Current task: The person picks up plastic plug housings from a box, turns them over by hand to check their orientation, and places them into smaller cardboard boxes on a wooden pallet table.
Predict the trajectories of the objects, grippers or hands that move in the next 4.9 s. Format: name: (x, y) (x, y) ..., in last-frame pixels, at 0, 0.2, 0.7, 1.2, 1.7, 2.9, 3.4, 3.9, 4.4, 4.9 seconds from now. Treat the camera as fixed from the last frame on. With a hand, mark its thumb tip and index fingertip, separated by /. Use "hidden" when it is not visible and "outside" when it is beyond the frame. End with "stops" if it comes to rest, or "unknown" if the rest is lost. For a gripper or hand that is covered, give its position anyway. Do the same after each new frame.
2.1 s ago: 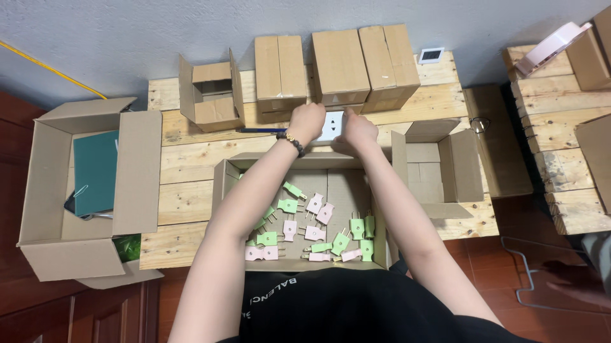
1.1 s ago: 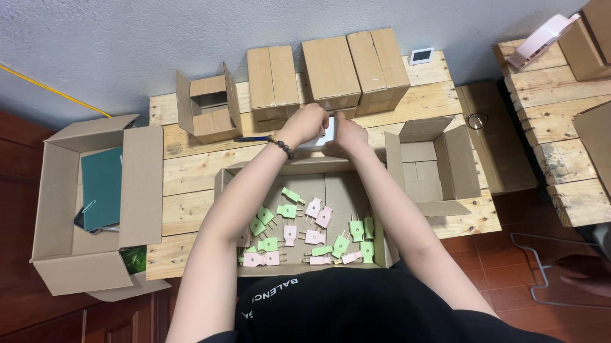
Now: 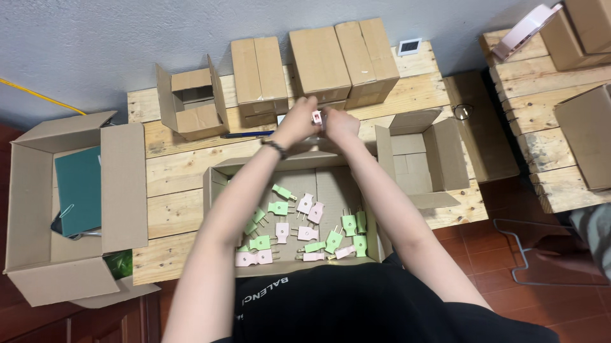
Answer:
pink plastic plug: (317, 117) (300, 124) (302, 139) (410, 141) (394, 143) (390, 149) stops
pink plastic plug: (316, 212) (316, 212) (316, 212) (316, 212) (316, 212) hidden (300, 187) (328, 161) (328, 177) (319, 170)
left hand: (318, 126)/(311, 112) (306, 137)/(300, 117) (307, 151)/(299, 127) (303, 148)/(306, 129) (301, 149)/(305, 139) (305, 152)/(307, 143) (303, 148)/(307, 138) (289, 162)/(291, 145) (316, 196)/(317, 179) (306, 176)/(312, 163)
right hand: (322, 132)/(321, 116) (320, 124)/(318, 116) (314, 147)/(314, 128) (411, 150)/(414, 147) (392, 153)/(398, 155) (314, 226)/(321, 199) (297, 204)/(302, 180) (353, 170)/(306, 145) (340, 163)/(302, 152) (337, 160)/(304, 152)

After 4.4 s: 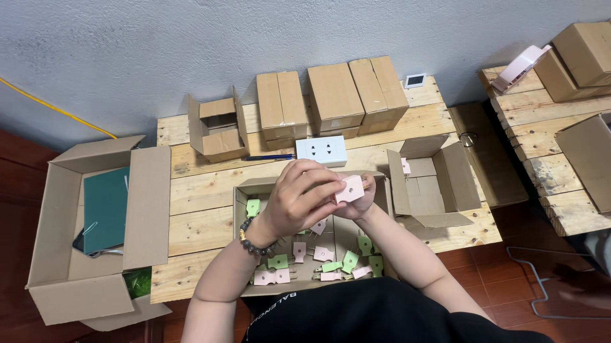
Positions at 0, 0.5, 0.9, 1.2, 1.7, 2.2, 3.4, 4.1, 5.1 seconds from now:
pink plastic plug: (349, 189) (340, 183) (330, 177) (332, 176) (333, 170) (333, 173) (330, 169) (325, 167) (323, 166)
left hand: (342, 201)/(344, 186) (331, 185)/(338, 172) (338, 190)/(331, 166) (335, 185)/(337, 164) (331, 182)/(323, 163) (325, 179)/(325, 161) (327, 174)/(330, 157) (325, 177)/(325, 157) (324, 176)/(324, 154)
right hand: (358, 178)/(322, 167) (355, 175)/(324, 168) (345, 177)/(309, 172) (346, 169)/(313, 164) (347, 162)/(334, 161) (361, 175)/(317, 154) (352, 156)/(310, 156) (353, 166)/(343, 167) (338, 160)/(309, 157)

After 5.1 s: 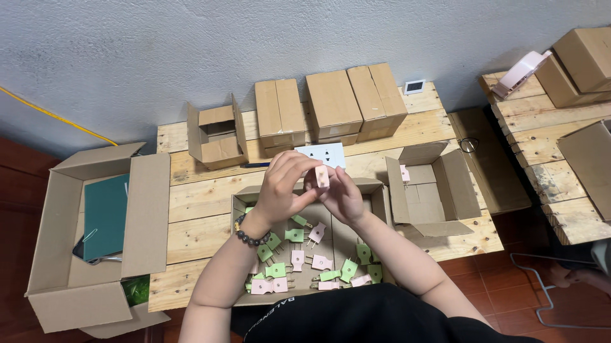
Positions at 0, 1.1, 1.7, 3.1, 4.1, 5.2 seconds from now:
left hand: (322, 185)/(322, 164) (330, 196)/(322, 170) (320, 179)/(327, 162) (324, 185)/(314, 174) (326, 185)/(320, 170) (322, 184)/(315, 167)
right hand: (337, 168)/(308, 165) (348, 170)/(324, 168) (334, 188)/(313, 154) (356, 171)/(327, 163) (360, 163)/(319, 156) (351, 167)/(313, 159)

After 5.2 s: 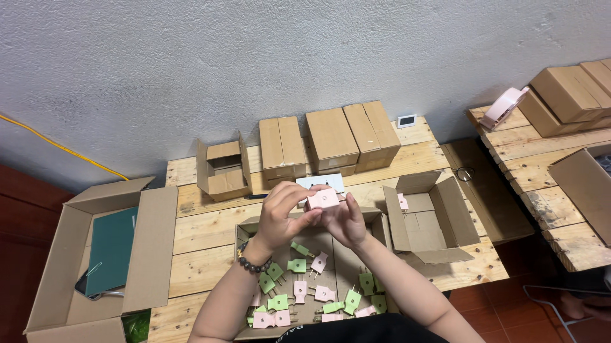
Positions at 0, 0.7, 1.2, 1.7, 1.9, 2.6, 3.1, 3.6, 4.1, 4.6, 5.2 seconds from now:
pink plastic plug: (323, 199) (326, 199) (324, 207) (321, 209) (322, 208) (324, 198) (318, 171) (324, 177) (327, 174) (330, 171) hidden
left hand: (321, 211)/(314, 195) (322, 211)/(320, 189) (327, 217)/(318, 200) (330, 217)/(307, 208) (330, 215)/(310, 207) (322, 208)/(325, 193) (315, 178)/(317, 163) (328, 181)/(319, 176) (331, 179)/(331, 177) (331, 179)/(328, 169) (308, 178)/(315, 176)
right hand: (350, 195)/(314, 189) (354, 194)/(322, 186) (332, 192)/(325, 196) (335, 193)/(334, 215) (341, 190)/(332, 204) (335, 189)/(325, 200) (330, 176)/(328, 175) (333, 194)/(331, 168) (333, 195)/(339, 177) (332, 191)/(337, 176) (330, 198)/(335, 176)

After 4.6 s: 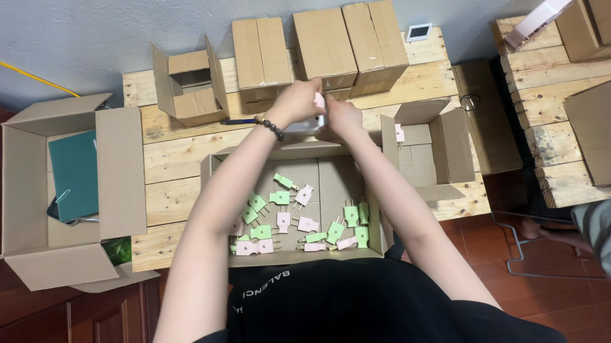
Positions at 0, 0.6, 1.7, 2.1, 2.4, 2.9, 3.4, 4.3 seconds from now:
pink plastic plug: (319, 100) hidden (297, 115) (291, 116) (328, 110) (408, 137) (407, 133) (404, 142)
left hand: (320, 110)/(317, 97) (293, 107)/(301, 105) (300, 129)/(298, 109) (296, 130)/(295, 100) (296, 135)/(298, 101) (300, 138)/(303, 108) (297, 136)/(303, 114) (298, 135)/(303, 117)
right hand: (321, 123)/(327, 105) (318, 131)/(325, 105) (320, 133)/(320, 113) (302, 125)/(298, 109) (333, 120)/(333, 106) (412, 142)/(413, 141) (409, 139)/(412, 140) (298, 206)/(295, 199)

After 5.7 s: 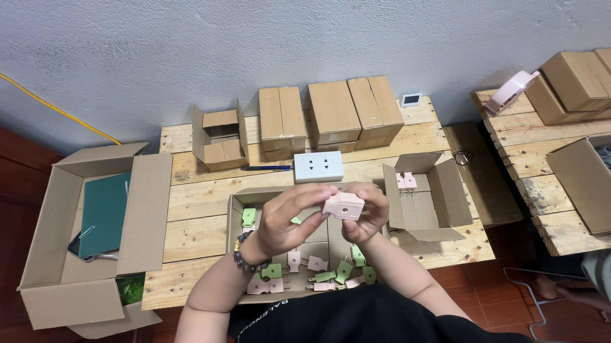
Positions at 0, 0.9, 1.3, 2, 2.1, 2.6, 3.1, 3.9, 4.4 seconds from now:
pink plastic plug: (344, 206) (340, 198) (330, 185) (326, 186) (326, 185) (323, 195) (327, 192) (326, 185) (326, 174)
left hand: (330, 212)/(333, 193) (332, 213)/(328, 192) (317, 181)/(326, 161) (329, 200)/(321, 163) (329, 200)/(324, 169) (332, 208)/(319, 179) (328, 201)/(323, 176) (320, 192)/(316, 172) (316, 182)/(319, 161)
right hand: (345, 222)/(362, 198) (357, 213)/(352, 187) (331, 207)/(346, 187) (331, 201)/(345, 179) (332, 201)/(346, 179) (324, 210)/(327, 182) (329, 207)/(337, 176) (341, 196)/(337, 186) (338, 186)/(345, 168)

